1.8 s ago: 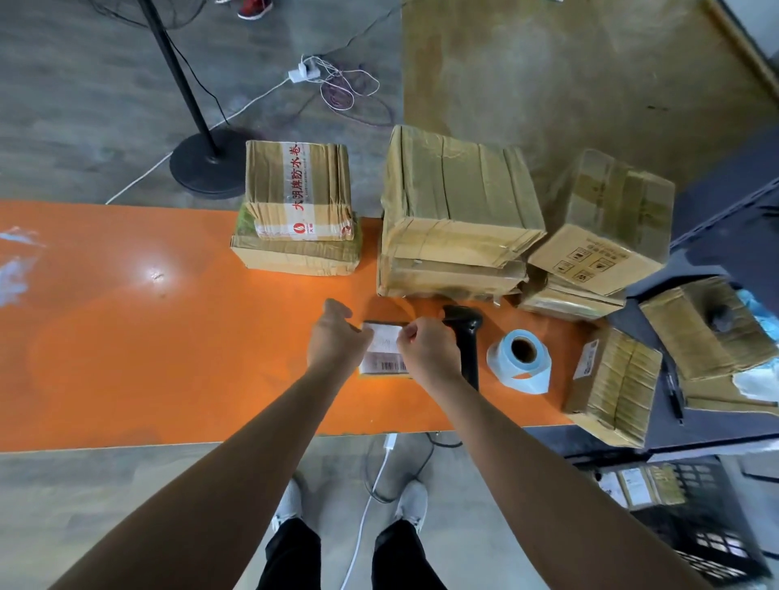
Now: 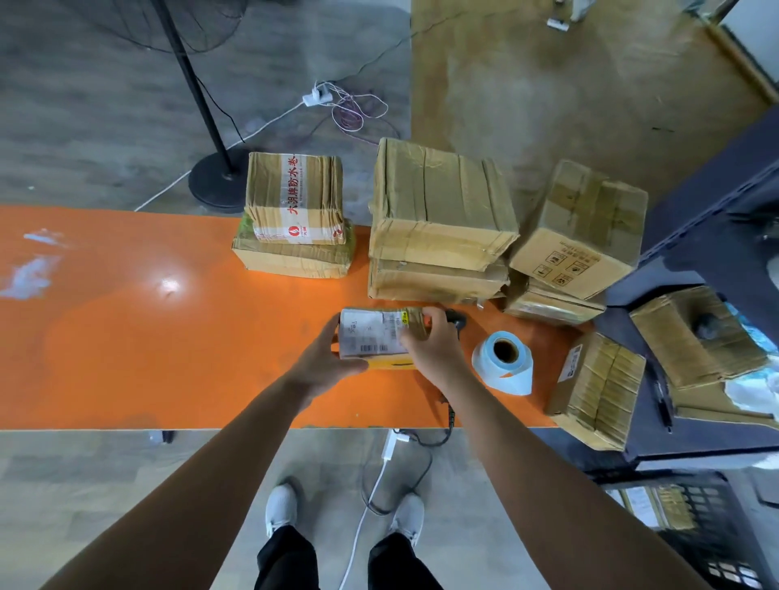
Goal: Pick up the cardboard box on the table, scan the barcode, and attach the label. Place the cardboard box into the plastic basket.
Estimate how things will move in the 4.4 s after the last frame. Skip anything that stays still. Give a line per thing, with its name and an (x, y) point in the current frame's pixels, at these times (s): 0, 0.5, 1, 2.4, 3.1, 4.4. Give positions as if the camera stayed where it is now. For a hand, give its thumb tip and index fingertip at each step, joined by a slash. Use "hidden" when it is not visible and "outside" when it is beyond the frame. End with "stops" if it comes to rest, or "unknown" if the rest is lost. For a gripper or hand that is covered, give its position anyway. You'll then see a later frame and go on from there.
small cardboard box with white and yellow label: (380, 337) (410, 335) (490, 456) hidden outside (650, 583)
right hand: (401, 329)/(414, 311) (413, 350)/(447, 299) (476, 482)/(539, 428) unknown

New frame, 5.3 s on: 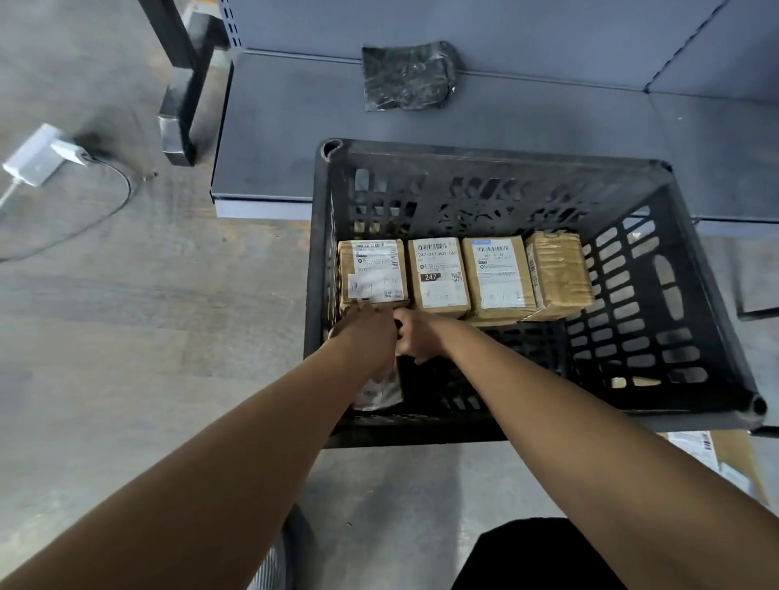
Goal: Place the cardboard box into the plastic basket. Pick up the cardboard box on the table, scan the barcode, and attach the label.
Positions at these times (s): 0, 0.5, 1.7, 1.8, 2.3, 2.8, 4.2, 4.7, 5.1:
left hand: (374, 368)/(377, 312) (441, 369)/(423, 223) unknown
right hand: (385, 349)/(390, 318) (472, 293)/(504, 250) unknown

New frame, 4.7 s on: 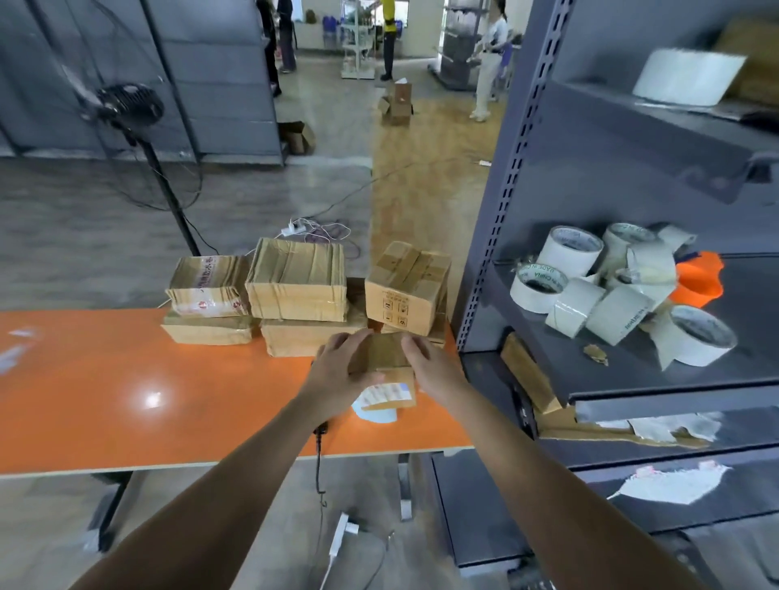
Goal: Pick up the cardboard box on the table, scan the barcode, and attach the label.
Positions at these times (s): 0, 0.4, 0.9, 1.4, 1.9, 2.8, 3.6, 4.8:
long cardboard box with barcode label: (386, 370) (311, 370) (236, 373) (236, 393) (245, 395) stops
black barcode scanner: (320, 422) (320, 422) (320, 422) (320, 422) (320, 422) (302, 389) (240, 412) (316, 393)
left hand: (383, 372)/(370, 328) (279, 335)/(280, 327) (174, 344)/(189, 342) (192, 392)/(193, 399) (223, 413)/(210, 389) (220, 422)/(213, 372) (198, 426)/(204, 380) (287, 397)/(277, 366)
right hand: (403, 331)/(394, 338) (320, 340)/(317, 340) (251, 363)/(276, 359) (260, 383)/(279, 374) (282, 391)/(292, 369) (288, 386)/(299, 389) (233, 405)/(234, 422) (323, 395)/(325, 396)

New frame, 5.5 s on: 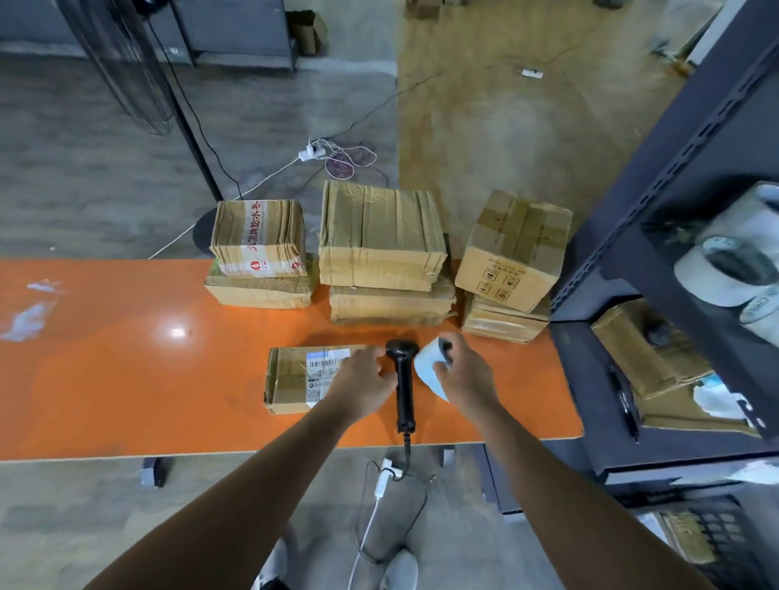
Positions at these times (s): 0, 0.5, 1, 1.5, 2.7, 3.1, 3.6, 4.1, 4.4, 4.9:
light blue label roll: (435, 365) (395, 321) (369, 302) (368, 295) (391, 317) (442, 334) (494, 371) (462, 380) stops
small white sticker label: hidden hidden hidden hidden (388, 308) (442, 326) (464, 348) (417, 360) (402, 359) (337, 347)
left hand: (391, 371)/(380, 353) (389, 346)/(371, 303) (354, 322)/(349, 272) (344, 314)/(351, 262) (372, 283)/(374, 291) (426, 304)/(427, 309) (443, 331)/(446, 334) (395, 348)/(401, 350) (382, 345)/(386, 347) (318, 335)/(322, 334)
right hand: (441, 361)/(441, 336) (397, 342)/(414, 299) (386, 299)/(386, 280) (389, 289)/(390, 287) (424, 292)/(414, 298) (466, 322)/(475, 320) (497, 354)/(499, 346) (452, 362)/(460, 363) (443, 342)/(444, 350) (357, 337)/(359, 343)

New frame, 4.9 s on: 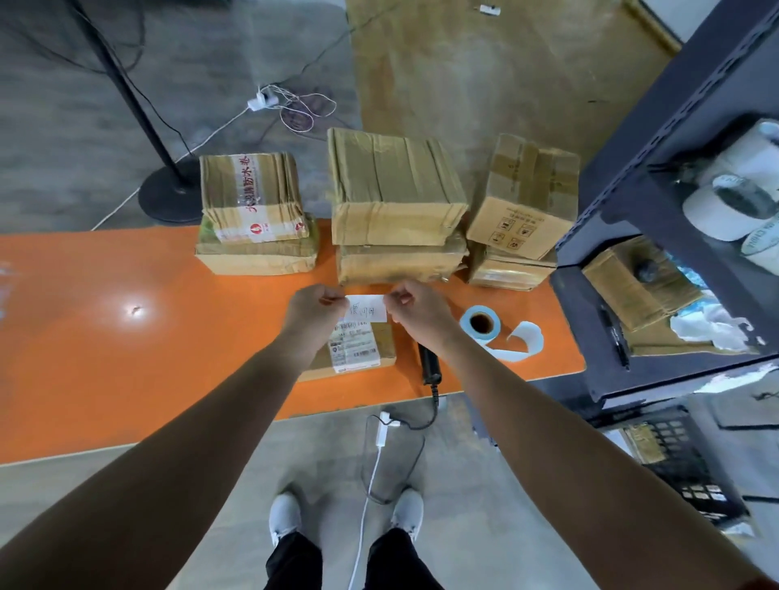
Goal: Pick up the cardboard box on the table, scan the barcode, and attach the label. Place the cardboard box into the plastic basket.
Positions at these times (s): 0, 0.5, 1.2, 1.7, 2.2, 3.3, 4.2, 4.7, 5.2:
long cardboard box with barcode label: (344, 346) (344, 346) (344, 346) (344, 346) (339, 341) (394, 311) outside outside outside
small white sticker label: (364, 309) (317, 341) (315, 354) (315, 350) (317, 350) (365, 320) outside outside outside
left hand: (343, 298)/(348, 297) (300, 341)/(283, 330) (297, 350)/(277, 345) (318, 350)/(293, 341) (319, 354)/(294, 341) (332, 298)/(326, 288) outside outside outside
right hand: (383, 296)/(386, 302) (335, 325)/(335, 331) (331, 338)/(338, 339) (319, 353)/(341, 339) (315, 352)/(339, 331) (422, 300)/(443, 268) outside outside outside

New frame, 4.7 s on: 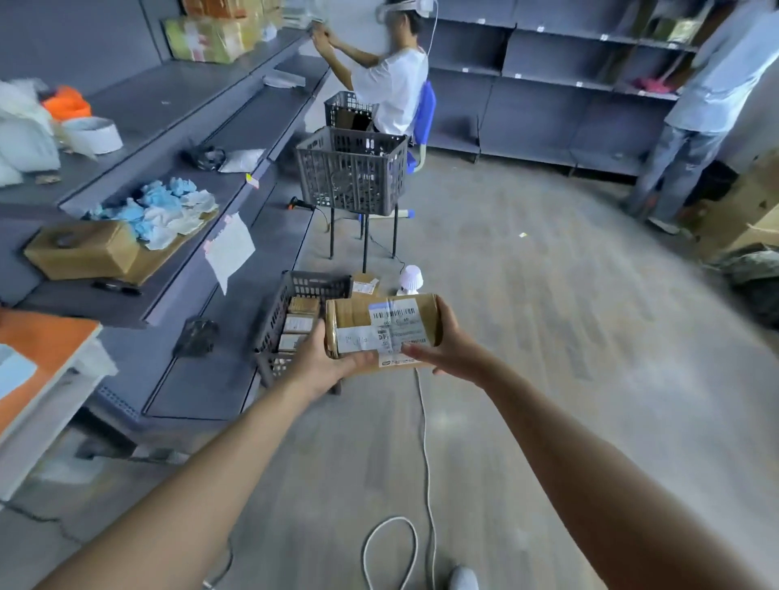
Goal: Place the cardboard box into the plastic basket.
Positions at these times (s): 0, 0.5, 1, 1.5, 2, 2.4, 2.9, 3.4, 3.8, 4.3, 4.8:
long cardboard box with barcode label: (382, 330) (485, 269) (397, 202) (339, 197) (325, 270) (323, 321) (327, 334) (325, 338) (328, 329) stops
small white sticker label: (355, 338) (466, 277) (385, 210) (336, 208) (328, 280) (326, 329) (331, 340) hidden hidden hidden hidden
left hand: (373, 354)/(350, 324) (493, 283)/(461, 259) (408, 210)/(386, 203) (355, 201)/(330, 187) (340, 274)/(315, 283) (328, 327)/(324, 334) (334, 342)/(327, 339) (329, 339)/(312, 345) (323, 317)/(303, 316) (334, 217)/(306, 222) (337, 200)/(309, 206)
right hand: (404, 351)/(430, 297) (505, 285)/(510, 249) (410, 209)/(415, 183) (351, 206)/(339, 184) (338, 269)/(320, 255) (327, 316)/(313, 306) (325, 330)/(324, 329) (327, 332)/(319, 329) (325, 303)/(313, 298) (330, 206)/(313, 200) (333, 183)/(299, 174)

